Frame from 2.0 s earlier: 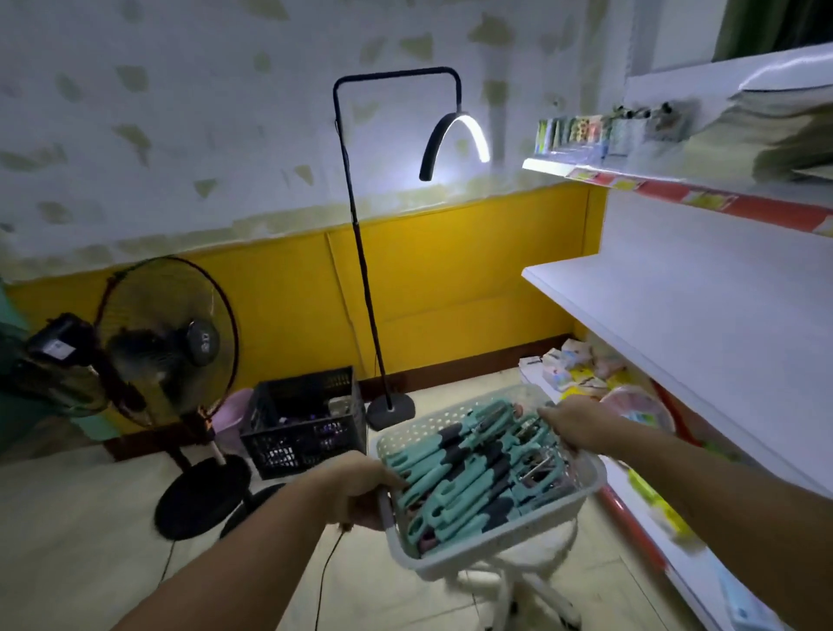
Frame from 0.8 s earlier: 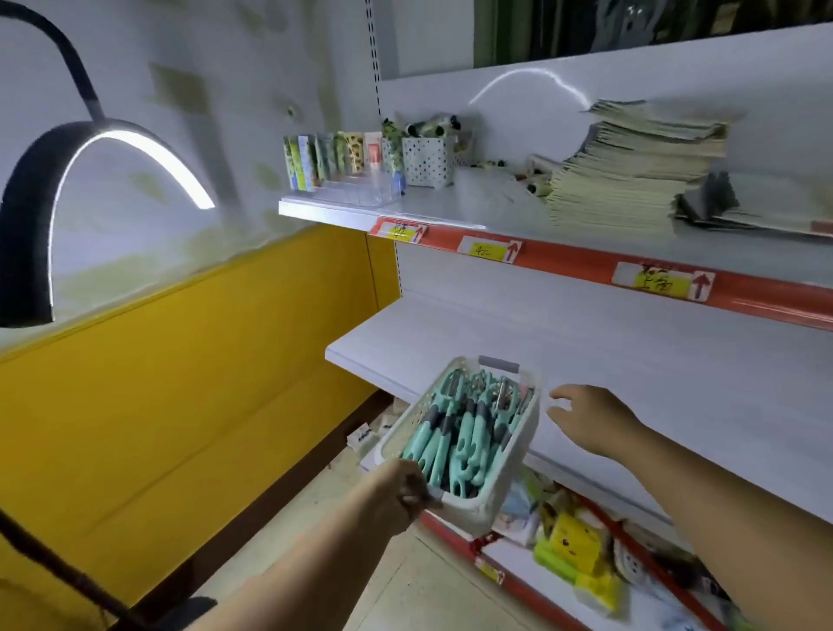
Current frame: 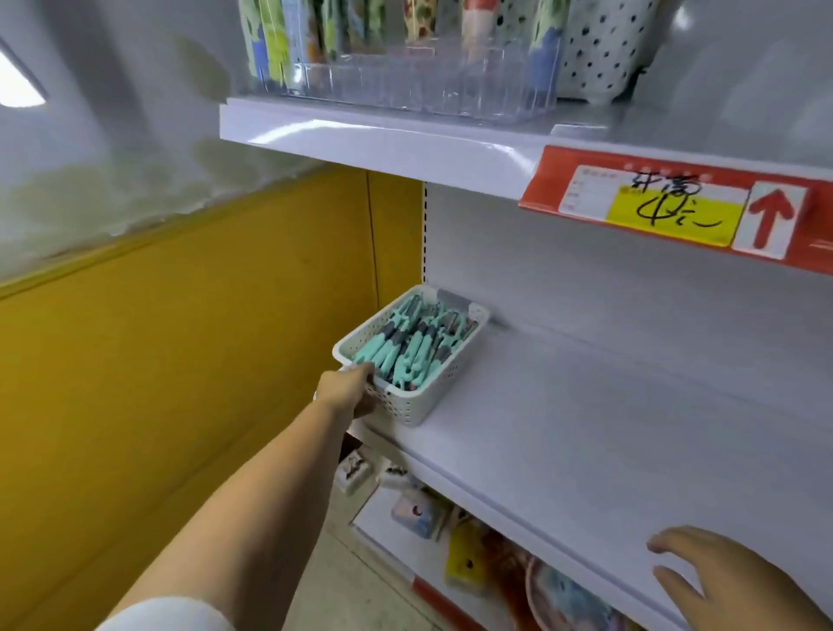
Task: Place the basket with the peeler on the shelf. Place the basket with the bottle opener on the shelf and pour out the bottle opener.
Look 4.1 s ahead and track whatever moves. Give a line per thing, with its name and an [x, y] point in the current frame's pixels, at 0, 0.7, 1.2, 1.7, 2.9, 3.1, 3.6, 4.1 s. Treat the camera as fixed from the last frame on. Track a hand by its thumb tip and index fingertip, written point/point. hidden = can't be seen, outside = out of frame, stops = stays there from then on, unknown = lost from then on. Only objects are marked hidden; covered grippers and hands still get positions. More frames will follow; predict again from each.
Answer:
white basket of teal peelers: [411, 351] [525, 499] hidden hidden hidden hidden hidden hidden
left hand: [373, 365]/[363, 381] outside unknown

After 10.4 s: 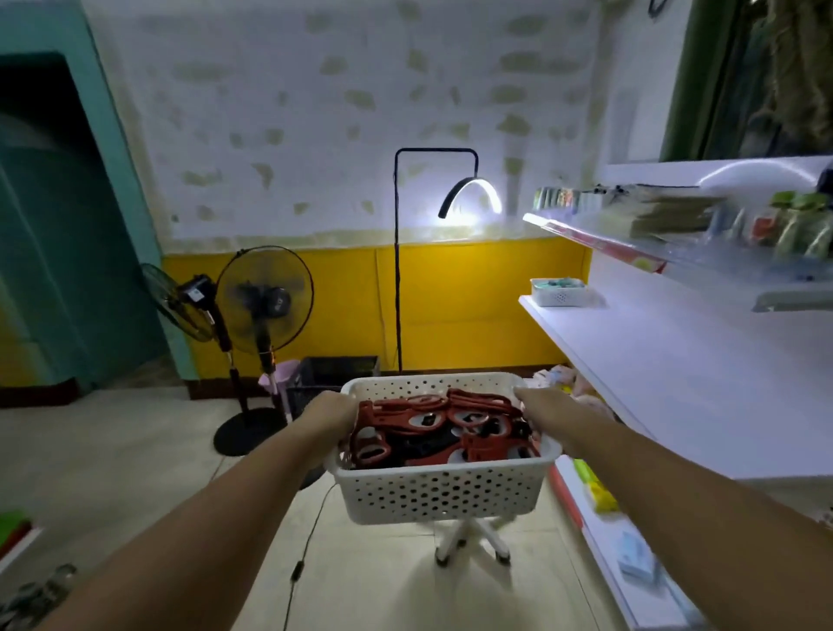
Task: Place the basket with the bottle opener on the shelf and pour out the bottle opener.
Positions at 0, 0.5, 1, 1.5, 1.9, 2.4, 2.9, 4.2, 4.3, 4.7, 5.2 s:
white perforated bottle opener basket: [442, 446] [440, 348] [456, 307] [508, 305] [556, 308] [596, 316] [611, 342] [617, 353] [614, 353] [621, 354] [633, 353]
pile of red, black and green bottle openers: [440, 429] [441, 341] [457, 302] [510, 303] [558, 307] [598, 314] [613, 341] [623, 346] [621, 346] [628, 347] [640, 347]
left hand: [355, 405]/[362, 420] [395, 319]/[396, 335] [422, 279]/[427, 290] [486, 284]/[487, 289] [530, 289]/[529, 291] [577, 294]/[574, 297] [611, 317]/[605, 329] [614, 322]/[605, 328] [610, 323]/[603, 329] [615, 323]/[608, 328] [612, 337]/[614, 340]
right hand: [512, 387]/[517, 412] [490, 320]/[486, 332] [497, 288]/[494, 295] [551, 296]/[544, 301] [600, 303]/[593, 310] [640, 319]/[634, 317] [650, 344]/[629, 351] [654, 358]/[647, 364] [651, 358]/[643, 362] [658, 357]/[658, 364] [660, 375]/[648, 371]

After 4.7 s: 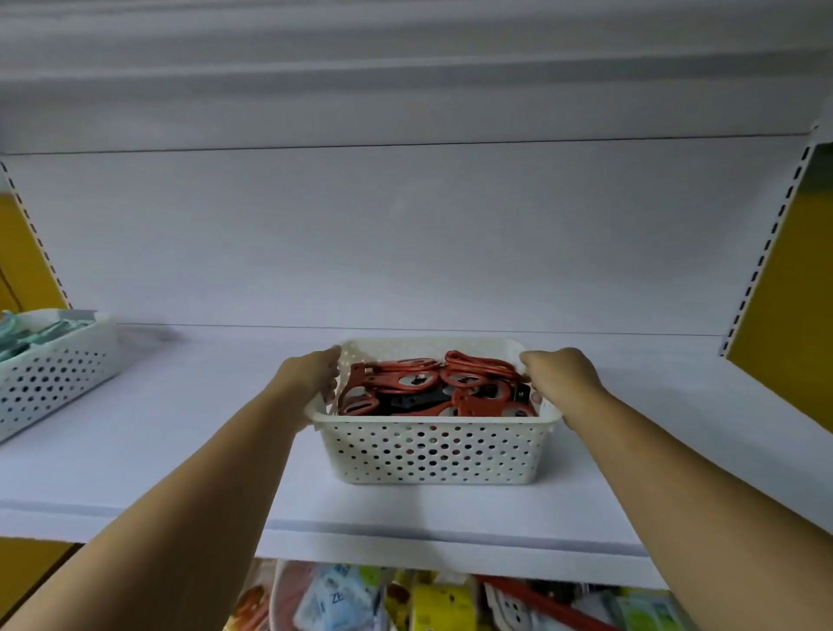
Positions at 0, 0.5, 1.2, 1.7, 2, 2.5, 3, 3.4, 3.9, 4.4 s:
white perforated bottle opener basket: [433, 414] [440, 389] [429, 389] [440, 367] [434, 334] [434, 332] [435, 332] [439, 326] [436, 328] [449, 332]
pile of red, black and green bottle openers: [436, 386] [435, 351] [415, 329] [426, 331] [431, 305] [434, 303] [430, 303] [427, 304] [423, 305] [436, 316]
left hand: [340, 351]/[341, 375] [346, 389]/[357, 393] [358, 366]/[370, 379] [359, 349]/[373, 361] [355, 344]/[366, 356] [361, 373]/[380, 375] [386, 396]/[380, 366] [391, 368]/[383, 363] [394, 375]/[364, 339] [408, 362]/[383, 333]
right hand: [525, 364]/[524, 378] [537, 397]/[526, 406] [525, 376]/[501, 395] [548, 366]/[522, 365] [510, 383]/[502, 360] [494, 371]/[499, 357] [506, 349]/[499, 361] [511, 345]/[501, 370] [510, 338]/[509, 349] [535, 335]/[519, 362]

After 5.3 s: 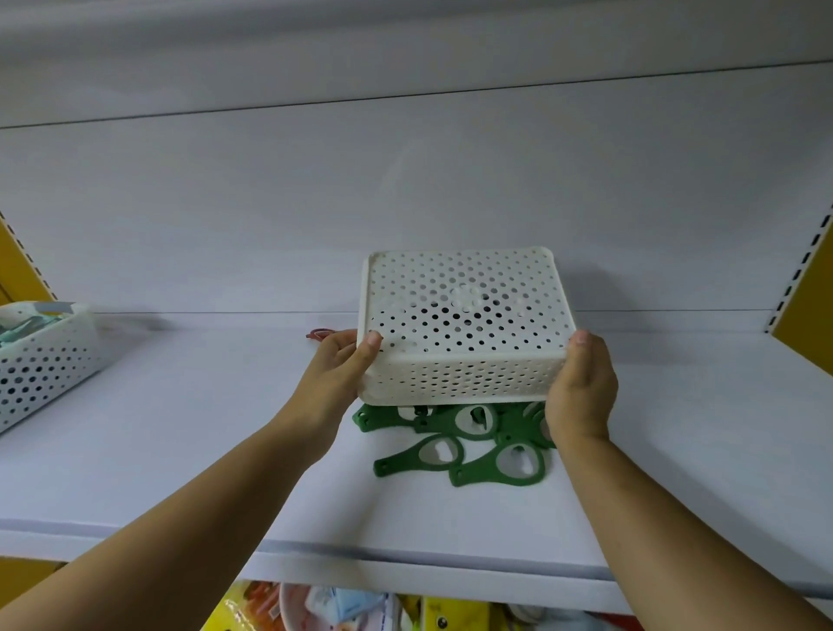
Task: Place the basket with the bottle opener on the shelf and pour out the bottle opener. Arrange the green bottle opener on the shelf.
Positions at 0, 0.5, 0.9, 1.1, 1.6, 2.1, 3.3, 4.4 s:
white perforated bottle opener basket: [465, 325] [468, 309] [394, 266] [257, 296] [132, 372] [140, 375] stops
green bottle opener: [500, 466] [500, 466] [500, 466] [500, 466] [500, 466] [498, 469] [485, 451] [421, 417]
green bottle opener: [420, 457] [420, 457] [420, 457] [420, 457] [420, 457] [450, 456] [401, 460] [440, 460]
small bunch of green bottle openers: [531, 427] [531, 427] [531, 427] [531, 427] [531, 427] [536, 424] [550, 418] [555, 416]
left hand: [375, 333]/[378, 330] [363, 307]/[390, 316] [311, 306]/[289, 289] [214, 353]/[154, 325] [59, 456]/[79, 376] [483, 455]/[481, 423] [495, 454]/[494, 419] [427, 411]/[440, 381]
right hand: [585, 336]/[560, 347] [590, 334]/[559, 320] [561, 329]/[538, 309] [509, 345]/[500, 340] [517, 383]/[522, 374] [536, 419]/[548, 404] [548, 412]/[554, 404] [575, 396]/[572, 403]

